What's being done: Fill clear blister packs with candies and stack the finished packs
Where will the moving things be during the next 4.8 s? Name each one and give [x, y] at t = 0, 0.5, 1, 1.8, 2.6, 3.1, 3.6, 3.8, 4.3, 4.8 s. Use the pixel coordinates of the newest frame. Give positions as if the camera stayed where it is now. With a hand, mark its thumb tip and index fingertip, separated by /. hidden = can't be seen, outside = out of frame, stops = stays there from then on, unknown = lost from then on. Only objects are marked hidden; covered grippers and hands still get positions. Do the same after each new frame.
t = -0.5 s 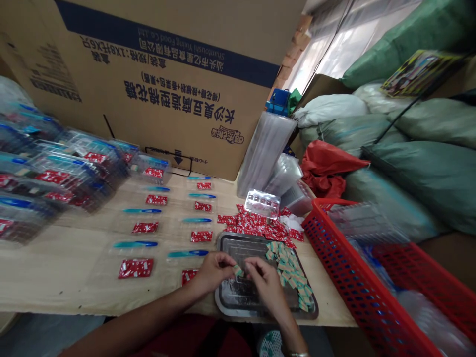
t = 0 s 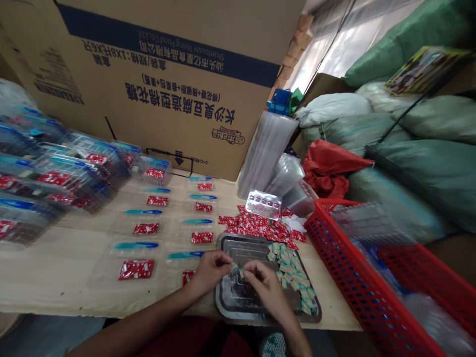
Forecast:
small stack of green-and-tan candy packets: [238, 270] [235, 268] [234, 265] [236, 263] [232, 264] [228, 261] [179, 266] hidden hidden hidden
left hand: [234, 268]/[233, 266] [239, 270]/[236, 267] [237, 267]/[235, 263] [237, 268]/[233, 264] [233, 269]/[232, 262] [230, 265]/[228, 259] [181, 270]/[185, 254] [160, 269]/[172, 257] [161, 282]/[171, 272] [169, 275]/[165, 290]
right hand: [244, 269]/[241, 271] [239, 268]/[236, 271] [247, 270]/[243, 270] [254, 264]/[250, 267] [258, 278]/[251, 275] [231, 261]/[232, 265] [202, 269]/[206, 269] [180, 278]/[182, 278] [169, 283]/[166, 289] [275, 279]/[269, 276]

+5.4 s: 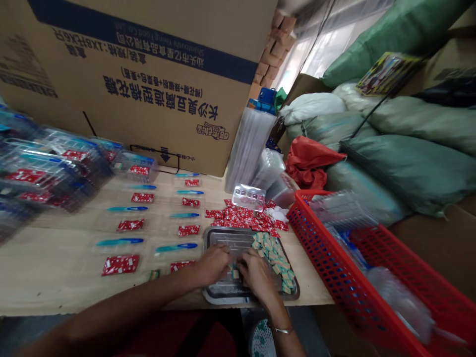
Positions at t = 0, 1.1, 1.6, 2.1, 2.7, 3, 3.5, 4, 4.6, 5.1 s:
small stack of green-and-tan candy packets: hidden [223, 255] [219, 260] [223, 263] [222, 263] [223, 262] [222, 264] [219, 261] [217, 261] [211, 254]
left hand: [225, 265]/[228, 270] [223, 257]/[221, 253] [223, 262]/[221, 259] [224, 265]/[226, 263] [224, 267]/[222, 261] [224, 265]/[223, 261] [228, 267]/[225, 259] [224, 265]/[221, 260] [218, 263]/[219, 256] [211, 259]/[207, 253]
right hand: [242, 262]/[237, 264] [229, 257]/[228, 262] [238, 277]/[230, 273] [223, 261]/[225, 264] [240, 283]/[242, 285] [223, 262]/[227, 268] [245, 269]/[246, 270] [242, 278]/[241, 276] [218, 261]/[217, 261] [212, 255]/[211, 251]

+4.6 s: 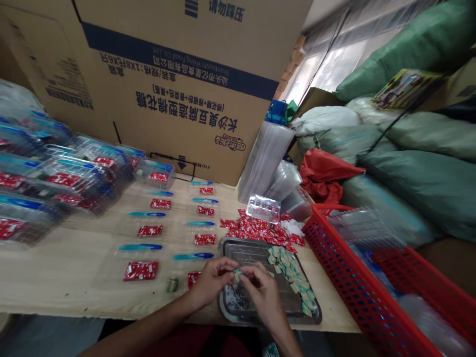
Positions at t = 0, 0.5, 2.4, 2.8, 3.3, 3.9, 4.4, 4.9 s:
small stack of green-and-tan candy packets: [237, 274] [232, 266] [182, 237] stops
small stack of green-and-tan candy packets: hidden hidden hidden hidden hidden hidden [257, 278] [251, 267]
left hand: [240, 276]/[239, 269] [233, 271]/[228, 265] [145, 224]/[147, 219] unknown
right hand: [240, 274]/[238, 274] [234, 268]/[231, 262] unknown

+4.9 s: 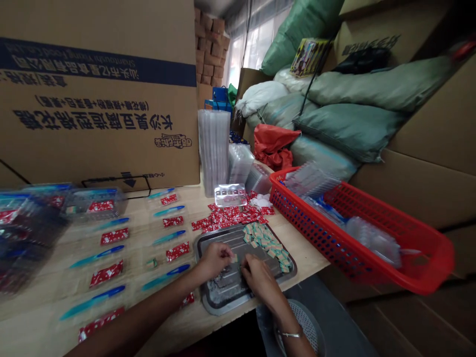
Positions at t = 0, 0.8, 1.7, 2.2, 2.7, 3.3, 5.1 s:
left hand: [229, 259]/[234, 259] [226, 262]/[233, 261] [229, 266]/[236, 265] [239, 260]/[236, 253] [237, 255]/[235, 254] [234, 253]/[232, 254] [155, 204]/[151, 203]
right hand: [246, 268]/[242, 268] [262, 259]/[256, 258] [249, 262]/[247, 261] [235, 255]/[237, 259] [237, 254]/[238, 258] [232, 259]/[234, 263] [242, 265]/[241, 268]

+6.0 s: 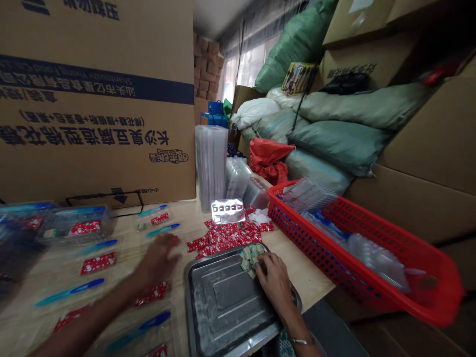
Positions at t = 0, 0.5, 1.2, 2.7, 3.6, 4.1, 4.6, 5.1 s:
small stack of green-and-tan candy packets: hidden hidden [226, 274] [222, 286] [224, 287] [222, 288] [215, 289] [216, 289]
left hand: [176, 260]/[181, 246] outside/[227, 303] [223, 276]/[228, 277] [227, 289]/[223, 281] [228, 294]/[227, 284] [226, 293]/[225, 284] [216, 289]/[216, 282] [220, 295]/[218, 286]
right hand: [260, 263]/[256, 259] [247, 278]/[240, 271] [237, 277]/[229, 273] [226, 284]/[219, 281] [229, 286]/[225, 286] [227, 285]/[223, 287] [230, 283]/[226, 288] [223, 287]/[219, 292]

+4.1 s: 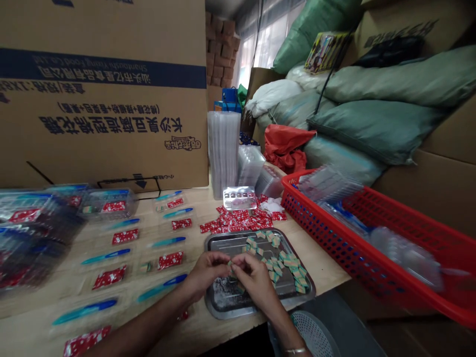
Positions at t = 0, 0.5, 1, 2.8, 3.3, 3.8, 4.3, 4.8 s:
small stack of green-and-tan candy packets: [230, 265] [224, 265] [225, 265] [187, 279] hidden hidden hidden hidden
left hand: [233, 269]/[233, 262] [224, 265]/[225, 260] [228, 270]/[227, 263] [186, 273]/[184, 271] [102, 238]/[100, 241] [100, 244]/[94, 248] [114, 237]/[114, 241] [239, 289]/[245, 290]

